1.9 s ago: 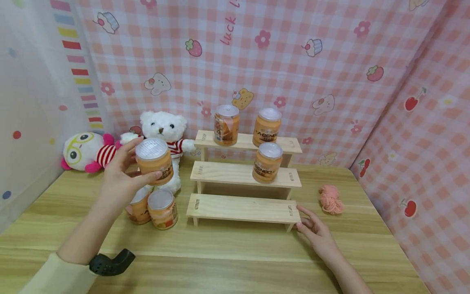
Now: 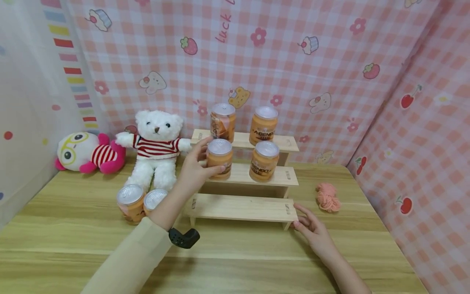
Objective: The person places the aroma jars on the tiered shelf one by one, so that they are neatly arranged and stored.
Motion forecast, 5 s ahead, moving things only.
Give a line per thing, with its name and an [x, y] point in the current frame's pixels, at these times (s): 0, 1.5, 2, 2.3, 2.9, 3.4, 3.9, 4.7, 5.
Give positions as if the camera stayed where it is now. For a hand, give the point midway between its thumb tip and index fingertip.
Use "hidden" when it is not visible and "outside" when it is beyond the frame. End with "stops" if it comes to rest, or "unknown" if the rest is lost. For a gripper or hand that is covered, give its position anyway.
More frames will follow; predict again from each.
orange aroma jar with clear lid: [132, 203] [132, 203] [132, 203] [132, 203] [132, 203] [132, 204] [132, 204] [123, 194] [120, 186]
left hand: [219, 150] [176, 166] [148, 174] [135, 180] [132, 192] [134, 196] [135, 195] [126, 187] [123, 179]

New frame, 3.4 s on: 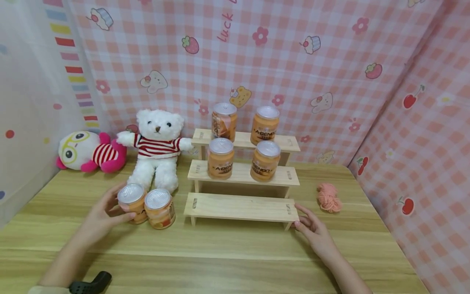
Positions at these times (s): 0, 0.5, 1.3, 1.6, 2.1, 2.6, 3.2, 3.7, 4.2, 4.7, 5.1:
orange aroma jar with clear lid: [134, 203] [134, 203] [124, 194] [122, 186] [126, 177] [155, 176] [215, 185] [244, 188] [261, 196] [266, 198] [266, 198]
left hand: [135, 195] [135, 194] [127, 186] [124, 178] [127, 169] [156, 167] [213, 175] [242, 180] [260, 188] [265, 190] [264, 189]

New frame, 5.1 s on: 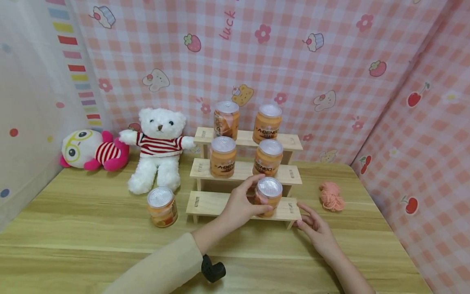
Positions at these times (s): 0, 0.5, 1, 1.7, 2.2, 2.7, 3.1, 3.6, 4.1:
left hand: [266, 188] [264, 188] [251, 190] [215, 194] [183, 193] [163, 192] [161, 195] stops

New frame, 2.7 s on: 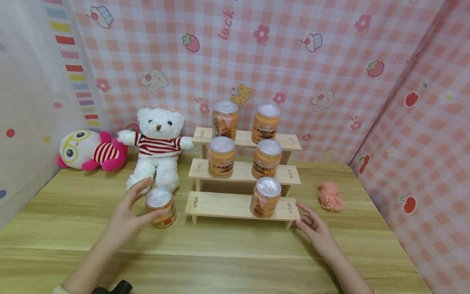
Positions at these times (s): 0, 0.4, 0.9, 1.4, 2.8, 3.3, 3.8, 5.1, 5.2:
orange aroma jar with clear lid: [161, 207] [161, 207] [161, 207] [161, 207] [180, 190] [203, 192] [216, 193] stops
left hand: [161, 192] [160, 195] [163, 199] [162, 198] [180, 182] [202, 183] [216, 185] stops

